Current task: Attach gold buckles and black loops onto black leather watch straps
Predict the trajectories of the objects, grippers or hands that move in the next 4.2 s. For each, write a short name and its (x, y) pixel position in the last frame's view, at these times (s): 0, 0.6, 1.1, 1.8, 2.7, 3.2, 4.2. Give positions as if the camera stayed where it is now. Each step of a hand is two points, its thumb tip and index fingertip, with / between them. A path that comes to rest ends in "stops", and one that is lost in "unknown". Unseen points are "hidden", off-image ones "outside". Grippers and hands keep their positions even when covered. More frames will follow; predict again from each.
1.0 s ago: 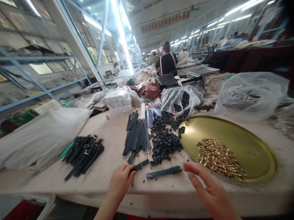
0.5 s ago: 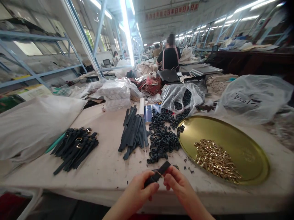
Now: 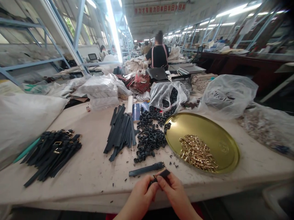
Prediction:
black leather strap with gold buckle: (154, 181) (148, 177) (150, 176) (152, 172) (151, 179) (155, 181) (156, 188)
small black loop: hidden hidden (174, 137) (173, 150) (165, 171) (164, 181) (159, 190)
left hand: (158, 185)/(156, 192) (156, 180)/(155, 187) (156, 177)/(155, 184) (158, 177)/(158, 184) (155, 183)/(155, 191) (158, 184)/(158, 192) (161, 192)/(159, 191)
right hand: (158, 179)/(156, 181) (171, 129)/(169, 128) (174, 138)/(175, 138) (173, 148)/(168, 147) (167, 173)/(162, 168) (167, 177)/(164, 179) (161, 184)/(163, 180)

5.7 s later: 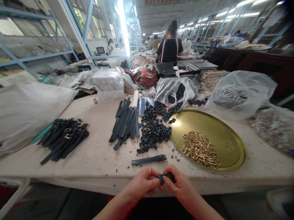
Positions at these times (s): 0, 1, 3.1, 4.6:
black leather strap: hidden hidden (118, 122) (154, 167)
left hand: (163, 183)/(161, 180) (160, 185)/(158, 188) (117, 128)/(117, 128) (155, 165)/(155, 175)
right hand: (163, 178)/(165, 179) (166, 180)/(163, 177) (160, 165)/(158, 160) (164, 159)/(163, 156)

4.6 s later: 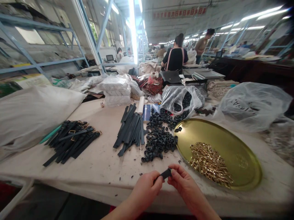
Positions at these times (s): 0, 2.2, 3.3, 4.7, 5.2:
black leather strap: (160, 178) (176, 171) (162, 181) (164, 185) (166, 188)
gold buckle: hidden (182, 166) (176, 172) (164, 185) (166, 188)
left hand: (162, 176)/(162, 188) (182, 167)/(182, 176) (164, 182)/(166, 191) (166, 187)/(165, 195) (168, 189)/(165, 194)
right hand: (172, 171)/(170, 167) (189, 168)/(184, 169) (178, 174)/(177, 168) (167, 187)/(166, 186) (168, 191)/(168, 188)

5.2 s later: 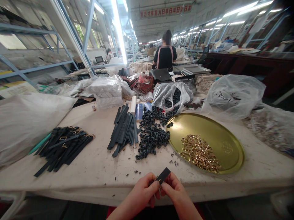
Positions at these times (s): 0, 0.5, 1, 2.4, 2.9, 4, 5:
black leather strap: (158, 182) (154, 180) (151, 171) (153, 175) (153, 180) (158, 188) (161, 192)
gold buckle: (158, 181) (154, 179) hidden (153, 171) (157, 176) (173, 183) (177, 192)
small black loop: hidden hidden hidden (158, 173) (161, 182) (162, 188) (164, 193)
left hand: (160, 182)/(158, 187) (158, 185)/(153, 187) (155, 170)/(155, 173) (153, 174)/(156, 167) (157, 180)/(156, 171) (161, 192)/(164, 184) (162, 197)/(165, 203)
right hand: (160, 184)/(160, 181) (158, 182)/(160, 184) (165, 144)/(163, 144) (161, 171)/(161, 174) (160, 178)/(157, 178) (164, 182)/(165, 185) (168, 191)/(163, 184)

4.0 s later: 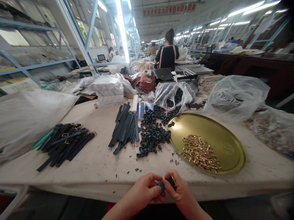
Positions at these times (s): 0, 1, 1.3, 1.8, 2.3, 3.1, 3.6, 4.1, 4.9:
black leather strap: (158, 186) (161, 190) (160, 190) (152, 165) (149, 161) stops
black leather strap: hidden hidden hidden hidden (130, 134) (151, 157) (152, 171) (160, 169) (159, 179)
gold buckle: (173, 182) (177, 190) (175, 192) hidden hidden (167, 164) stops
small black loop: (162, 186) (164, 191) (162, 191) (156, 165) (159, 162) (162, 163) stops
gold buckle: hidden hidden hidden hidden hidden hidden hidden (177, 155) (164, 175)
left hand: (161, 190)/(164, 183) (163, 195)/(165, 201) (161, 197)/(162, 203) (154, 165)/(150, 167) (131, 134)/(133, 134) (151, 157)/(152, 157) (152, 165)/(155, 163) (155, 175)/(159, 170) (163, 179)/(166, 187)
right hand: (164, 180)/(165, 183) (169, 189)/(164, 183) (166, 189)/(161, 184) (158, 163)/(160, 167) (161, 162)/(161, 161) (155, 173)/(153, 175) (174, 152)/(175, 155) (178, 153)/(175, 152) (165, 174)/(163, 173)

